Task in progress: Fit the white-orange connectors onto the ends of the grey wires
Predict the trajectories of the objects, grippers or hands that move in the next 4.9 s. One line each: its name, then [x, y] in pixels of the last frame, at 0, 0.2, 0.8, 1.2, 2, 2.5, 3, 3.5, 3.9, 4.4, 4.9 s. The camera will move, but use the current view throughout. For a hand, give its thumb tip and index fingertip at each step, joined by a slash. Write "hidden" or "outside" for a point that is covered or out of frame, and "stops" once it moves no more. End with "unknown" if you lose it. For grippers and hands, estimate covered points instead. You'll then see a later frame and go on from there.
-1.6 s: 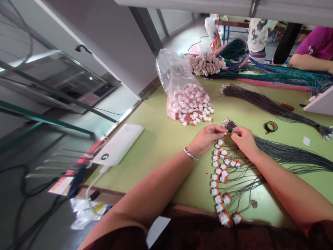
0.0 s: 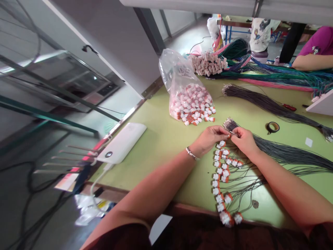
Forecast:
white-orange connector: [229, 135] [224, 143] stops
white-orange connector: hidden hidden [214, 121] [229, 132] [225, 131] [226, 132] [228, 132] stops
left hand: [230, 137]/[228, 135] [225, 143]/[227, 143] [218, 124]/[220, 121] [230, 135]/[231, 133] [227, 130]/[228, 126] [228, 134]/[228, 130] [230, 136]/[229, 131] [233, 136]/[230, 133] [233, 137]/[230, 133] [232, 135]/[230, 133] [231, 135]/[228, 133]
right hand: [231, 135]/[232, 136] [233, 129]/[232, 130] [232, 132]/[233, 134] [233, 132]/[232, 135] [236, 134]/[235, 137] stops

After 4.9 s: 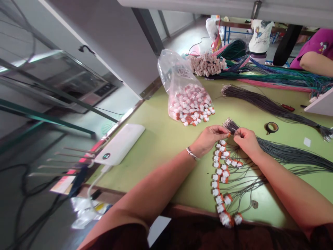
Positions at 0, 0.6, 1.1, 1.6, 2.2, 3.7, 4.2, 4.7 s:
white-orange connector: [229, 135] [230, 136] [226, 141] [226, 141] [226, 141] [226, 141] hidden hidden
white-orange connector: hidden hidden hidden [212, 122] [224, 134] [229, 137] [230, 156] [229, 156]
left hand: [230, 136]/[227, 133] [232, 138]/[231, 137] [210, 121]/[213, 120] [215, 123]/[218, 121] [228, 130]/[227, 133] [231, 136]/[229, 136] [234, 155]/[234, 156] [235, 155]/[236, 157]
right hand: [235, 137]/[236, 138] [233, 136]/[235, 137] [236, 131]/[233, 131] [234, 133]/[234, 135] [232, 135]/[232, 138] [232, 135]/[233, 136] [231, 133]/[231, 122] [233, 137]/[234, 140]

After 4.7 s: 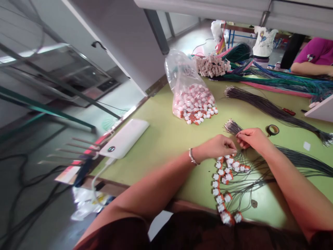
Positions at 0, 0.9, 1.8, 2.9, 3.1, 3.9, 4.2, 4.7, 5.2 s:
white-orange connector: hidden [209, 125] [232, 135] [235, 138] [235, 136] [235, 138] [230, 154] [227, 147] [227, 147]
left hand: [237, 154]/[237, 156] [208, 128]/[210, 129] [230, 137]/[230, 135] [234, 141]/[233, 139] [234, 138]/[232, 135] [234, 142]/[233, 139] [228, 148]/[230, 148] [227, 134]/[225, 133] [225, 127]/[227, 131]
right hand: [235, 137]/[235, 140] [235, 138]/[233, 140] [236, 138]/[235, 142] [235, 140]/[236, 139] [236, 139]/[237, 139] [235, 139]/[236, 140] [235, 134]/[234, 133] [231, 138]/[232, 134] [232, 135]/[233, 136]

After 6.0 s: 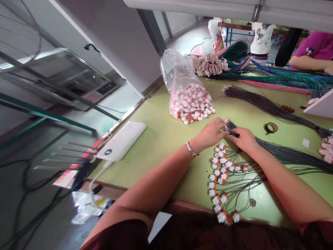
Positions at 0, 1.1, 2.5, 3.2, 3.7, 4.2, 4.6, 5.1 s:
white-orange connector: hidden hidden [204, 112] [224, 132] [226, 131] [226, 133] stops

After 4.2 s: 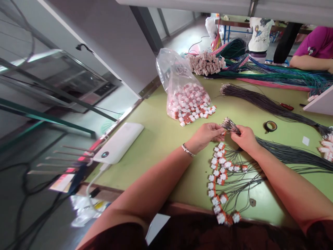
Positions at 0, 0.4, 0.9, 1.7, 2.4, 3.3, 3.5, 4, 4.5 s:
white-orange connector: [224, 133] [228, 134] [227, 133] [221, 140] stops
white-orange connector: hidden hidden hidden [207, 115] [226, 130] [224, 131] [224, 131] [227, 133] [228, 133]
left hand: [227, 130]/[224, 132] [230, 131]/[226, 132] [228, 129]/[225, 131] [211, 119]/[213, 117] [225, 132]/[227, 131] [224, 131]/[225, 129] [224, 131]/[224, 128] [227, 135]/[226, 132] [229, 134]/[226, 132]

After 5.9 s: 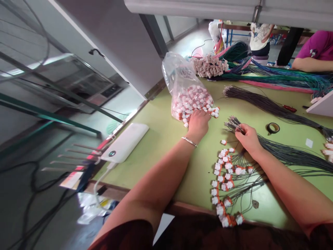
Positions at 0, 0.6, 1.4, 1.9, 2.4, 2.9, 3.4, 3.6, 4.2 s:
white-orange connector: [208, 114] [227, 131] [226, 131] [227, 131] stops
left hand: [208, 118]/[211, 119] [228, 133]/[228, 134] [225, 132]/[227, 128] [226, 132]/[226, 130] [231, 134]/[229, 132] [229, 132]/[227, 131] stops

